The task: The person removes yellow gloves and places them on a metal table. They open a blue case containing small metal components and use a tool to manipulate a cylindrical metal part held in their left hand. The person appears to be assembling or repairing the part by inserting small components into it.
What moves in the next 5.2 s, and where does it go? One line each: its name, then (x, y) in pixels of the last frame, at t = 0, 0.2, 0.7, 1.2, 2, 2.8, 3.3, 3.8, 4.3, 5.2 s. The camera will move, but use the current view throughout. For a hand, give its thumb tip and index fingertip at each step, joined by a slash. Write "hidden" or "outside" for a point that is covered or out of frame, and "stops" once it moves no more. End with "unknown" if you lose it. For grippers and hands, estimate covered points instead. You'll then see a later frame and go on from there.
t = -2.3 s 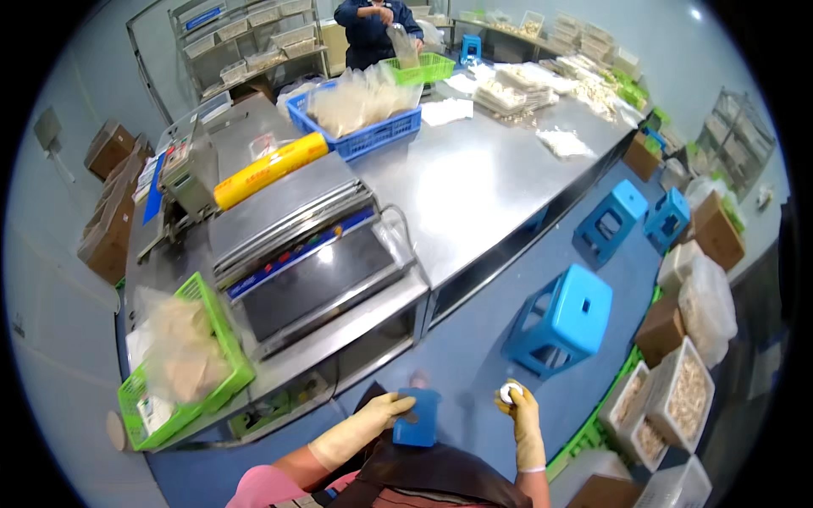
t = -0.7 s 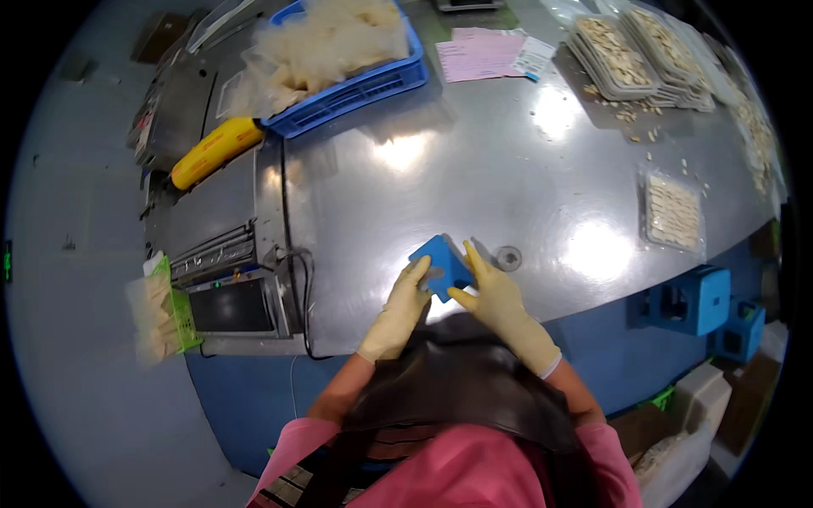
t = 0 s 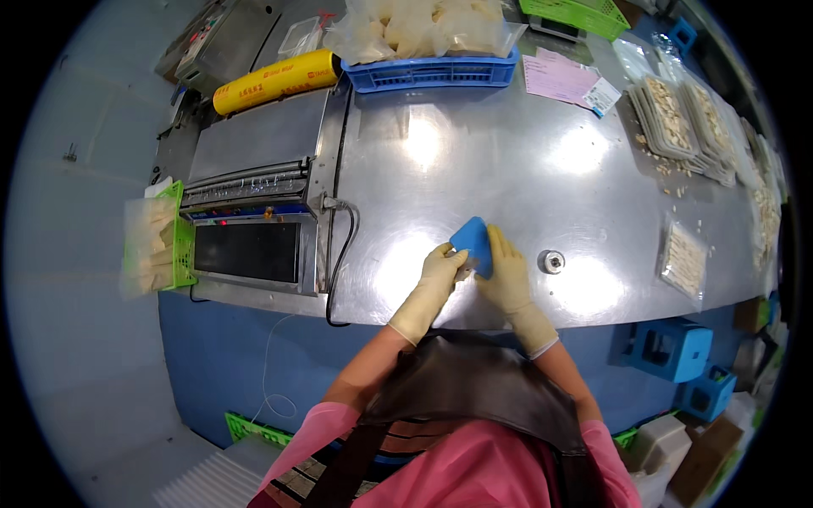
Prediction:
small blue plastic case: (473, 245) (498, 234) stops
flat three-pronged metal key: (463, 256) (457, 255) (442, 253) stops
pair of yellow rubber gloves: hidden hidden hidden hidden hidden hidden hidden hidden (276, 309) (210, 341)
left hand: (465, 254)/(459, 248) (452, 250)/(446, 228) (396, 254)/(393, 252) (408, 260)/(446, 245) (332, 337)/(354, 318) (224, 386)/(234, 343) (243, 433)/(265, 411) (278, 398)/(272, 366) (268, 404)/(271, 378) (201, 350)/(215, 348)
right hand: (484, 270)/(494, 226) (502, 260)/(519, 216) (519, 261)/(544, 221) (429, 241)/(434, 227) (327, 290)/(320, 290) (302, 427)/(304, 416) (296, 442)/(312, 434) (275, 350)/(289, 336) (255, 287)/(253, 272) (206, 346)/(207, 350)

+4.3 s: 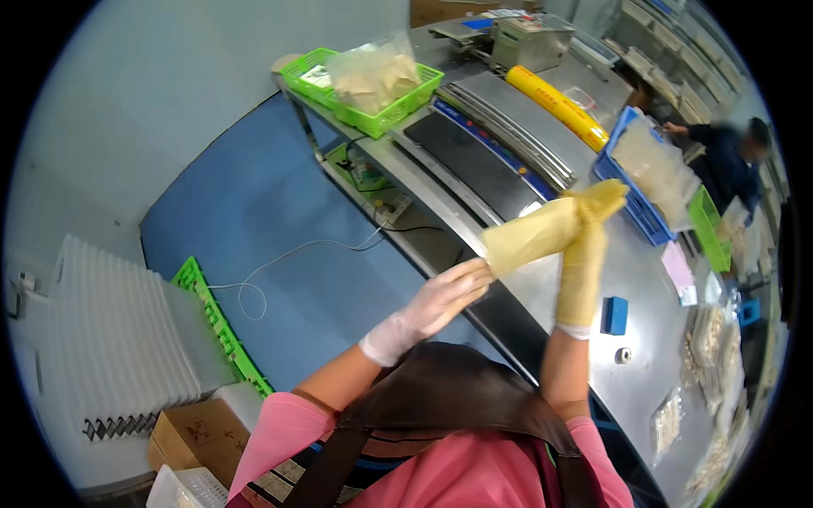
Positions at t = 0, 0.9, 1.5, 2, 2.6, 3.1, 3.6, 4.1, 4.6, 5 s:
pair of yellow rubber gloves: (553, 226) (323, 143) (323, 97) (284, 111) (320, 131) (309, 366) (216, 461) (176, 430) hidden hidden
left hand: (466, 277)/(482, 262) (333, 181)/(340, 196) (358, 164)/(363, 176) (300, 143)/(301, 150) (327, 145)/(343, 165) (371, 326)/(384, 340) (344, 461)/(341, 459) (404, 477)/(377, 489) (465, 412)/(455, 422) (527, 351)/(514, 378)
right hand: (577, 203)/(568, 195) (349, 185)/(335, 189) (361, 175)/(356, 180) (354, 170)/(364, 176) (332, 170)/(342, 170) (346, 320)/(367, 335) (220, 448)/(227, 446) (172, 440)/(176, 436) (411, 418)/(424, 435) (456, 346)/(470, 354)

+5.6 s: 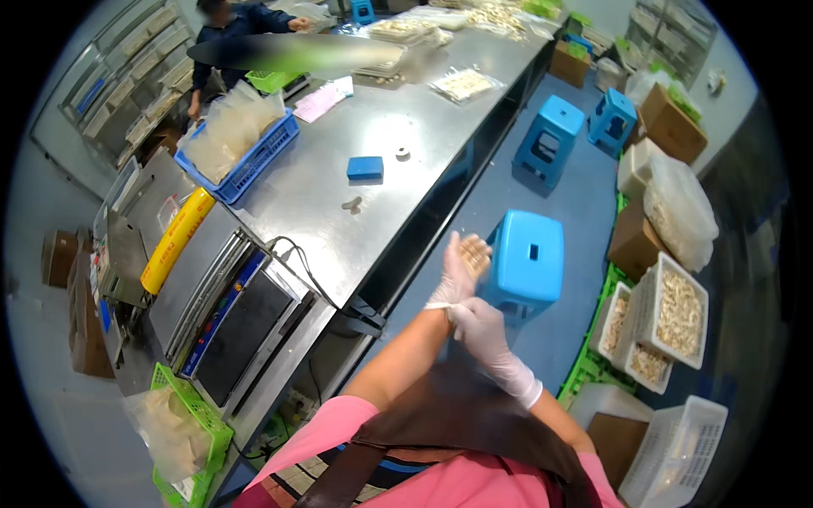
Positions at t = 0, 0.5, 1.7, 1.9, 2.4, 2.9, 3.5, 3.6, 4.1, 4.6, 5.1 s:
pair of white disposable gloves: hidden hidden (596, 337) (635, 326) (564, 353) (560, 350) (518, 290) (544, 309) outside hidden hidden
left hand: (450, 230)/(475, 237) (448, 272)/(455, 277) (500, 346)/(504, 347) (553, 342)/(557, 291) (581, 396)/(591, 377) (567, 354)/(570, 343) (521, 298)/(523, 292) (538, 337)/(543, 335) (611, 439)/(617, 432) (492, 410)/(490, 403) (405, 436)/(403, 435)
right hand: (456, 308)/(458, 316) (440, 322)/(445, 318) (618, 326)/(618, 328) (594, 327)/(591, 328) (602, 318)/(595, 317) (566, 344)/(565, 346) (558, 481)/(583, 465) (554, 457)/(600, 445) outside outside (567, 429)/(568, 430)

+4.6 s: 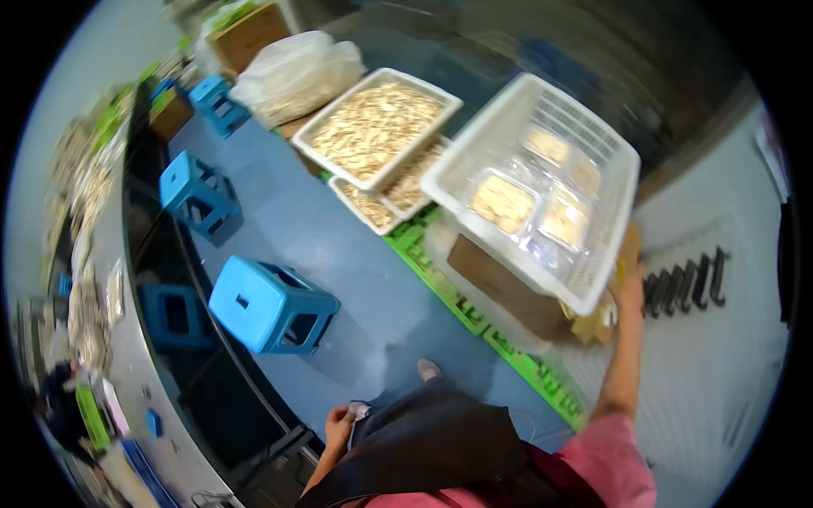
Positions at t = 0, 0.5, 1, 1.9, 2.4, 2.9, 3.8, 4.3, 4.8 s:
left hand: (352, 415)/(348, 410) (374, 471)/(376, 469) (373, 458)/(378, 455) outside (197, 470)/(197, 475) (328, 334)/(337, 331) (243, 415)/(250, 423) (261, 421)/(269, 423) (181, 424)/(183, 422)
right hand: (612, 290)/(634, 278) (421, 334)/(429, 328) (276, 304)/(282, 296) (196, 280)/(198, 279) (213, 285)/(217, 284) (228, 267)/(229, 267) (225, 296)/(226, 294) (167, 326)/(165, 325) (170, 419)/(155, 416)

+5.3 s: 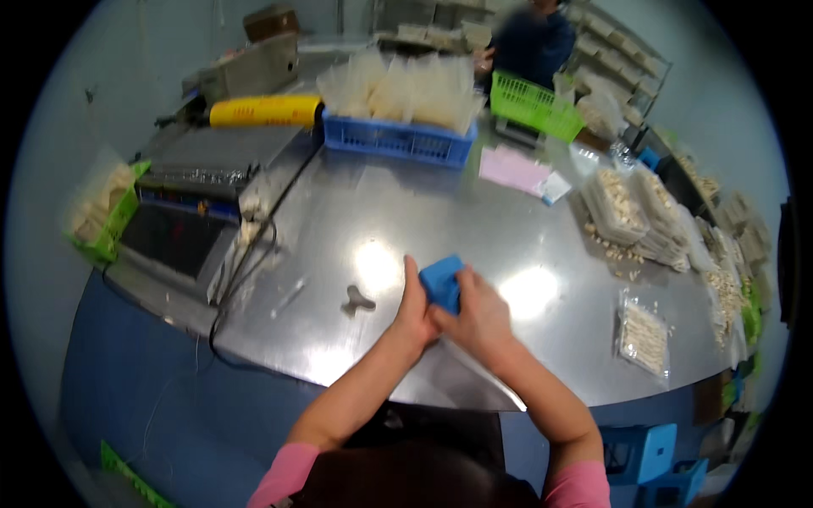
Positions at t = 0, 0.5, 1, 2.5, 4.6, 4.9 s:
small blue plastic case: (442, 282) (453, 272) (438, 263) (465, 277) hidden (469, 279)
left hand: (403, 259)/(458, 264) (417, 257)/(470, 264) (400, 242)/(459, 260) (413, 243)/(444, 245) (289, 305)/(282, 302) (288, 299)/(281, 298)
right hand: (443, 307)/(463, 274) (449, 306)/(452, 304) (438, 299)/(438, 294) (478, 267)/(489, 267) (380, 249)/(386, 246) (461, 360)/(462, 360)

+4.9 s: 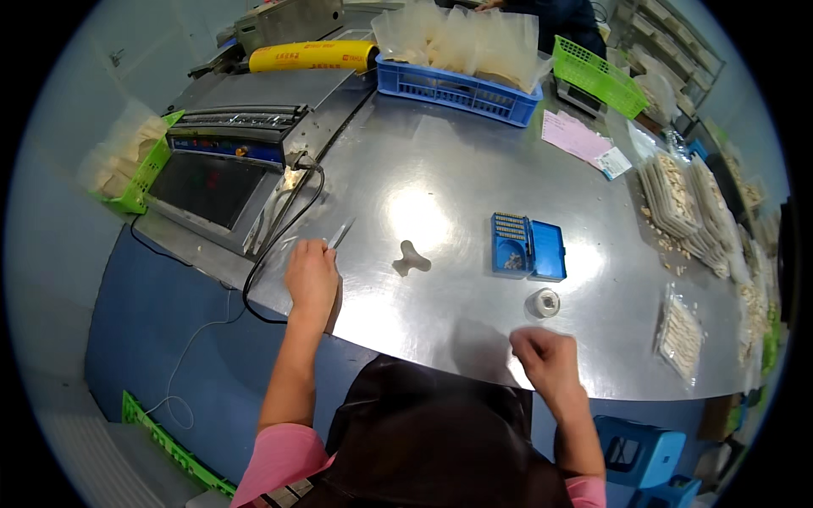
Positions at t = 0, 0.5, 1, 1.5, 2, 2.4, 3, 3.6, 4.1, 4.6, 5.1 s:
cylindrical metal part: (545, 304) (545, 304) (545, 304) (545, 304) (545, 304) (546, 301) (599, 319) (543, 353) (465, 303) (493, 335) (487, 329)
flat three-pronged metal key: (410, 259) (410, 259) (415, 259) (405, 248) (529, 367) (571, 295) hidden hidden hidden (521, 323) (528, 320)
thin metal tweezers: (339, 236) (323, 237) (312, 253) stops
left hand: (330, 253)/(323, 251) (311, 251)/(306, 248) (417, 266)/(408, 242) (410, 258)/(397, 243) (515, 340)/(517, 338) (502, 312)/(503, 312) (527, 329)/(528, 311) (507, 309)/(538, 313) (444, 283)/(473, 279) (477, 303)/(507, 320) (476, 299)/(504, 309)
right hand: (515, 336)/(515, 337) (500, 357)/(501, 356) (495, 365)/(494, 364) (500, 369)/(501, 366) (537, 370)/(535, 361) (537, 311)/(557, 310) (590, 319)/(596, 326) (523, 358)/(543, 342) (563, 317)/(563, 307) (519, 318)/(530, 285) (527, 330)/(532, 301)

